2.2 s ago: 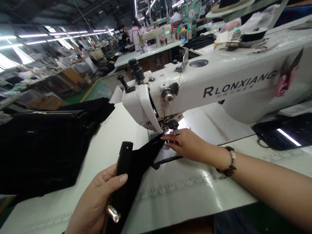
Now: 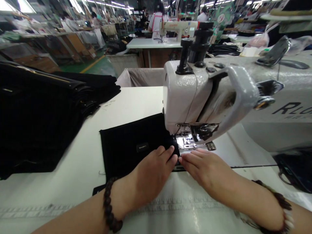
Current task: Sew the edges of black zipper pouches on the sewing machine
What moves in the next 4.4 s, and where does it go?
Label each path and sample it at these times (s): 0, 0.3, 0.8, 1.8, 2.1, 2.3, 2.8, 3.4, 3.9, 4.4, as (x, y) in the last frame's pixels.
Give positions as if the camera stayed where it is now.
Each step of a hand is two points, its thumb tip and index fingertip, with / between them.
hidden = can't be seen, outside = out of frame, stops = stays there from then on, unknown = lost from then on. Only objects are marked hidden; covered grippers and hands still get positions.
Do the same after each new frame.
black zipper pouch: (138, 148) (139, 142) (138, 142) (139, 135) (138, 134) (139, 133) (139, 134) (138, 136) (121, 192) hidden
left hand: (166, 167)/(176, 157) (165, 163)/(174, 153) (163, 165)/(173, 157) (163, 154)/(172, 145) (163, 152)/(172, 144) (163, 152)/(171, 145) (162, 156)/(172, 149) (161, 160)/(170, 153) outside/(159, 218) unknown
right hand: (187, 168)/(182, 166) (188, 154)/(185, 155) (199, 167)/(213, 178) (181, 154)/(178, 146) (181, 153)/(178, 144) (181, 153)/(177, 143) (181, 155)/(177, 147) (186, 152)/(180, 150) (188, 154)/(184, 154) unknown

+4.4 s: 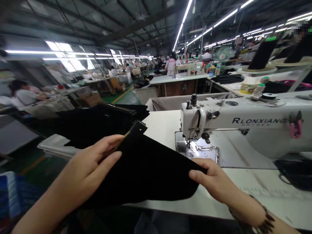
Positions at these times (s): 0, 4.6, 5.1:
black zipper pouch: (141, 169) (99, 128) (99, 128)
black zipper pouch: hidden (140, 183) (163, 226)
right hand: (186, 172)/(186, 180) (158, 164)/(153, 161) unknown

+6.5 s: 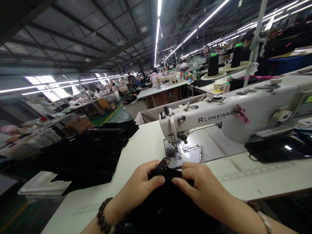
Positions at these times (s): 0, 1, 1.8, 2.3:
black zipper pouch: (163, 205) (161, 202) (159, 198) (158, 193)
left hand: (167, 177)/(169, 174) (162, 166)/(162, 168) (161, 163)/(160, 168) (166, 159)/(166, 167)
right hand: (175, 177)/(187, 191) (178, 175)/(182, 178) (177, 175)/(172, 174) (181, 180)/(179, 183)

